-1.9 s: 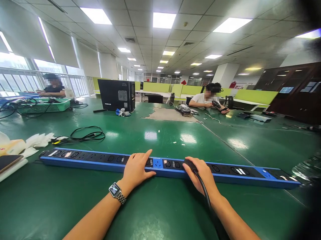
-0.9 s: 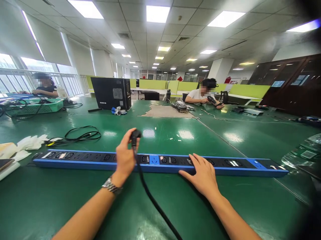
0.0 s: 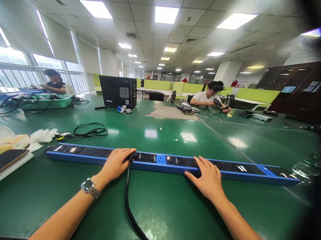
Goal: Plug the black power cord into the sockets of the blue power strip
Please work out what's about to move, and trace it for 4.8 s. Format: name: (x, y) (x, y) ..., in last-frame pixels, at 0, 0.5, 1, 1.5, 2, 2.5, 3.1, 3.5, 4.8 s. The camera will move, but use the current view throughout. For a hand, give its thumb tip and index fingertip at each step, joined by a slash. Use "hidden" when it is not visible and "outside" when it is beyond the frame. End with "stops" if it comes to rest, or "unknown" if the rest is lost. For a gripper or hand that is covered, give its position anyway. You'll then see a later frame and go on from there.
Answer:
black power cord with plug: (132, 157) (130, 158) (169, 159) (162, 161) (163, 163) (129, 154) (133, 157) (132, 157) (194, 165)
left hand: (131, 159)/(136, 152) (127, 162)/(129, 143) (134, 164)/(130, 143) (139, 163)/(136, 146) (165, 158)/(169, 153) (135, 155)/(133, 151) (136, 158)/(136, 152) (132, 164)/(129, 143) (156, 168)/(157, 152)
right hand: (186, 171)/(193, 159) (126, 157)/(127, 149) (162, 157)/(163, 153) (158, 160)/(158, 156) (167, 167)/(173, 156) (166, 167)/(172, 157) (166, 167)/(171, 157) (141, 165)/(145, 152) (186, 167)/(194, 154)

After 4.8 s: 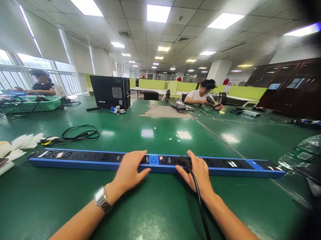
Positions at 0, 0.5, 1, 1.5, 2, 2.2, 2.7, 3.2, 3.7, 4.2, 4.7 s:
black power cord with plug: (186, 163) (188, 157) (153, 158) (153, 159) (153, 159) (152, 158) (151, 156) (154, 160) (172, 147) (189, 161) (186, 164)
left hand: (148, 169)/(148, 153) (186, 156)/(190, 148) (156, 160)/(157, 153) (154, 161)/(158, 157) (156, 162)/(158, 157) (156, 162)/(156, 157) (155, 159)/(155, 155) (154, 167)/(155, 152) (151, 169)/(148, 150) (152, 168)/(149, 150) (165, 167)/(165, 154)
right hand: (178, 166)/(186, 152) (181, 169)/(189, 154) (180, 169)/(192, 153) (180, 169)/(191, 153) (180, 169)/(191, 154) (180, 170)/(191, 154) (180, 169)/(190, 154) (178, 170)/(184, 155) (165, 146)/(166, 140) (181, 158)/(181, 154) (179, 165)/(187, 153)

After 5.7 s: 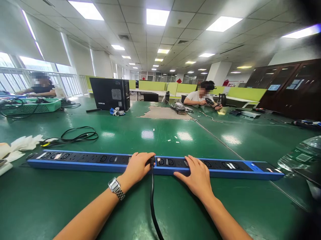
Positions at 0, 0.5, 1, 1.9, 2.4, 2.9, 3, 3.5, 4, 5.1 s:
black power cord with plug: (152, 161) (152, 164) (188, 160) (185, 167) (149, 160) (158, 155) (182, 144) (186, 163) (185, 162) (147, 149)
left hand: (153, 163)/(156, 157) (145, 169)/(146, 148) (150, 171)/(147, 148) (182, 162)/(188, 158) (151, 162)/(152, 156) (146, 170)/(147, 149) (147, 170)/(148, 149) (147, 171)/(148, 150) (147, 171)/(148, 150) (153, 150)/(152, 144)
right hand: (176, 170)/(185, 158) (146, 164)/(147, 155) (181, 158)/(181, 155) (178, 170)/(184, 158) (174, 170)/(183, 157) (155, 151)/(156, 146) (174, 144)/(177, 138) (179, 160)/(179, 155) (179, 161)/(180, 156) (178, 173)/(185, 158)

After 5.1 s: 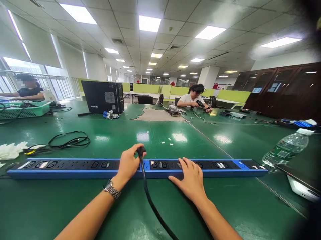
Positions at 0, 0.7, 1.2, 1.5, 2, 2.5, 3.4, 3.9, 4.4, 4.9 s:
black power cord with plug: (140, 152) (145, 164) (186, 161) (177, 163) (177, 167) (162, 150) (145, 163) (145, 164) (193, 163) (177, 166)
left hand: (146, 153)/(146, 147) (140, 173)/(140, 152) (142, 174)/(141, 154) (142, 174)/(141, 154) (150, 170)/(149, 155) (163, 152)/(163, 142) (147, 166)/(149, 159) (141, 172)/(138, 151) (144, 172)/(139, 153) (142, 173)/(139, 154)
right hand: (172, 175)/(179, 160) (148, 172)/(152, 158) (180, 158)/(181, 154) (172, 162)/(172, 156) (171, 168)/(174, 158) (169, 173)/(178, 159) (169, 173)/(178, 159) (147, 172)/(149, 158) (187, 157)/(187, 155) (171, 165)/(171, 160)

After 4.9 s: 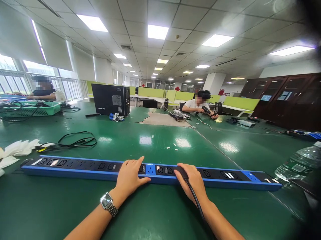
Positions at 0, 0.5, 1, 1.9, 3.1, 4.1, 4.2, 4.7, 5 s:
black power cord with plug: (183, 173) (185, 177) (149, 161) (150, 170) (187, 170) (185, 174) (187, 178) stops
left hand: (147, 177)/(144, 158) (182, 177)/(187, 170) (145, 160)/(151, 153) (144, 179)/(144, 159) (144, 179)/(144, 160) (177, 181)/(181, 166) (182, 181)/(186, 167) (180, 175)/(187, 167) (181, 173)/(187, 167)
right hand: (176, 172)/(176, 166) (180, 180)/(183, 168) (177, 181)/(183, 166) (148, 171)/(147, 164) (182, 167)/(181, 163) (181, 177)/(184, 166) (183, 178)/(183, 167) (184, 179)/(183, 167) (184, 181)/(183, 167)

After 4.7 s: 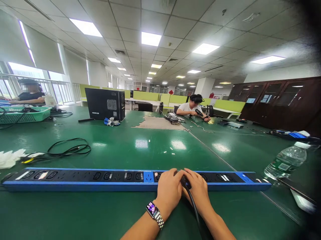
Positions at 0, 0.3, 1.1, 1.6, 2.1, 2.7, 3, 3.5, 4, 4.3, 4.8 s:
black power cord with plug: (186, 183) (185, 182) (185, 183) (185, 183) (184, 183) (156, 158) (152, 170) (150, 177) (151, 178) (187, 168) (182, 177)
left hand: (179, 181)/(185, 172) (180, 179)/(185, 172) (179, 182)/(183, 170) (178, 182)/(183, 170) (179, 182)/(183, 170) (160, 159)/(158, 151) (152, 172)/(154, 164) (146, 182)/(153, 168) (141, 184)/(145, 166) (145, 185)/(145, 165) (145, 185)/(145, 166)
right hand: (183, 184)/(181, 172) (183, 186)/(181, 172) (183, 187)/(181, 172) (185, 187)/(181, 171) (185, 187)/(181, 171) (176, 187)/(181, 171) (176, 187)/(181, 171) (176, 187)/(181, 171) (144, 175)/(145, 169) (179, 164)/(181, 160) (175, 174)/(176, 171)

